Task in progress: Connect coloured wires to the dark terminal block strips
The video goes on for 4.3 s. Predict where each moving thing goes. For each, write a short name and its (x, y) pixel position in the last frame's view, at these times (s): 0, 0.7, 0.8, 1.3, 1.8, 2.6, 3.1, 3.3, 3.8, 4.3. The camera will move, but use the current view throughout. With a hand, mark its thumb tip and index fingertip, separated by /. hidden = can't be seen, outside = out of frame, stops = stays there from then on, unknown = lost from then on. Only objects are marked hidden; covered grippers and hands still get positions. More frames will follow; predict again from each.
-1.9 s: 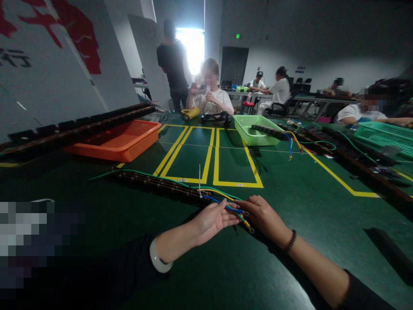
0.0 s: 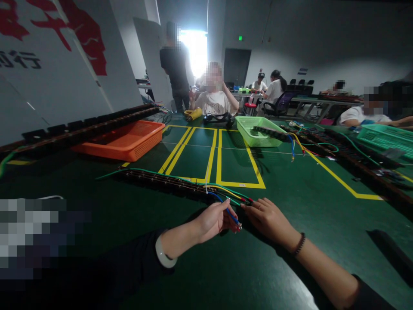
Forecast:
left hand: (229, 200)/(236, 215) (233, 201)/(244, 218) (237, 204)/(245, 230) (245, 215)/(248, 241) (246, 218)/(250, 243) (227, 200)/(232, 202) (230, 201)/(234, 208) (231, 202)/(240, 206) (230, 200)/(236, 209) (229, 201)/(235, 207)
right hand: (249, 213)/(242, 207) (244, 215)/(236, 209) (245, 213)/(238, 208) (238, 207)/(234, 195) (226, 205)/(235, 203) (230, 209)/(227, 204) (236, 212)/(242, 214) (237, 229)/(240, 220) (245, 226)/(238, 222) (245, 203)/(238, 198)

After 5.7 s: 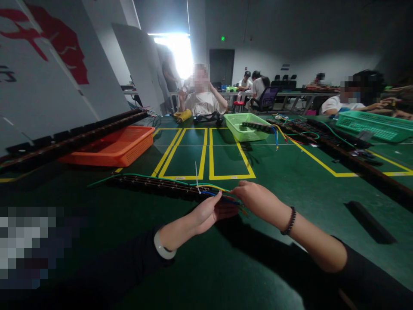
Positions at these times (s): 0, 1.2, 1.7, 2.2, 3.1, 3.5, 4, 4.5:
left hand: (223, 193)/(233, 197) (226, 196)/(235, 201) (223, 192)/(234, 204) (223, 193)/(230, 202) (231, 199)/(236, 212) (231, 200)/(237, 215) (233, 202)/(237, 215) (229, 196)/(240, 205)
right hand: (242, 196)/(234, 197) (250, 221)/(241, 205) (248, 186)/(245, 188) (233, 191)/(238, 194) (238, 203)/(237, 208) (227, 196)/(225, 181) (227, 197)/(230, 197) (228, 195)/(232, 200)

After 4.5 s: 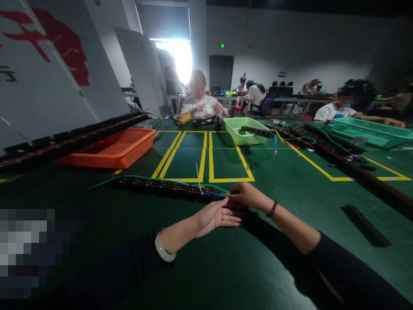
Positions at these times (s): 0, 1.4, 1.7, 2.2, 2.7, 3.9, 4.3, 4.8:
left hand: (229, 199)/(240, 208) (222, 196)/(230, 198) (222, 196)/(226, 201) (223, 196)/(233, 199) (223, 195)/(229, 196) (223, 193)/(231, 199) (221, 191)/(232, 199) (221, 195)/(229, 202)
right hand: (227, 198)/(232, 203) (232, 210)/(227, 206) (233, 209)/(226, 202) (233, 211)/(227, 208) (240, 192)/(231, 189) (239, 230)/(229, 215) (237, 215)/(228, 210) (241, 199)/(233, 195)

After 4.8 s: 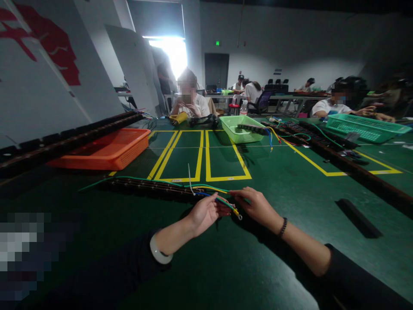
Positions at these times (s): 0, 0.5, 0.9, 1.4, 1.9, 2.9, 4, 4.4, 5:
left hand: (217, 194)/(226, 200) (217, 194)/(226, 201) (218, 193)/(228, 200) (218, 193)/(223, 201) (218, 193)/(223, 199) (226, 197)/(234, 216) (227, 200)/(235, 216) (215, 188)/(227, 195) (215, 190)/(219, 189)
right hand: (238, 197)/(230, 193) (237, 201)/(230, 197) (236, 216)/(229, 212) (241, 195)/(234, 190) (237, 199)/(231, 194) (232, 204)/(226, 202) (215, 197)/(223, 195) (217, 192)/(222, 194) (216, 202)/(212, 192)

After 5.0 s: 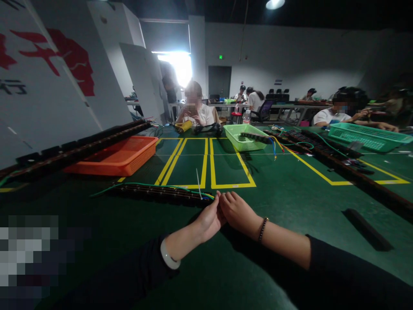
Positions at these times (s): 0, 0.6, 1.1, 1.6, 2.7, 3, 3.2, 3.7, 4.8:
left hand: (221, 197)/(225, 196) (222, 198)/(229, 203) (224, 198)/(232, 201) (223, 198)/(232, 201) (223, 199)/(228, 202) (223, 199)/(229, 201) (223, 198)/(230, 203) (224, 198)/(229, 204) (224, 200)/(232, 207)
right hand: (222, 209)/(218, 198) (231, 215)/(235, 211) (235, 218)/(228, 213) (238, 221)/(233, 219) (235, 203)/(233, 202) (235, 201)/(235, 203) (230, 217)/(233, 211) (239, 207)/(231, 202) (238, 196)/(236, 199)

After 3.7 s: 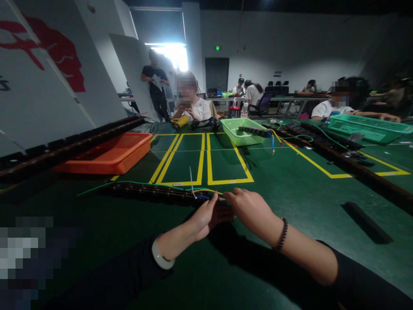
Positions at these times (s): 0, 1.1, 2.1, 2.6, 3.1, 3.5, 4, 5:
left hand: (220, 195)/(225, 201) (220, 197)/(229, 203) (221, 198)/(229, 201) (218, 195)/(221, 197) (215, 196)/(221, 202) (216, 195)/(219, 201) (218, 196)/(222, 204) (224, 201)/(227, 212)
right hand: (235, 204)/(227, 199) (234, 193)/(233, 195) (247, 200)/(241, 202) (238, 197)/(234, 198) (238, 202)/(234, 204) (226, 197)/(230, 198) (230, 199)/(223, 199) (232, 186)/(228, 183)

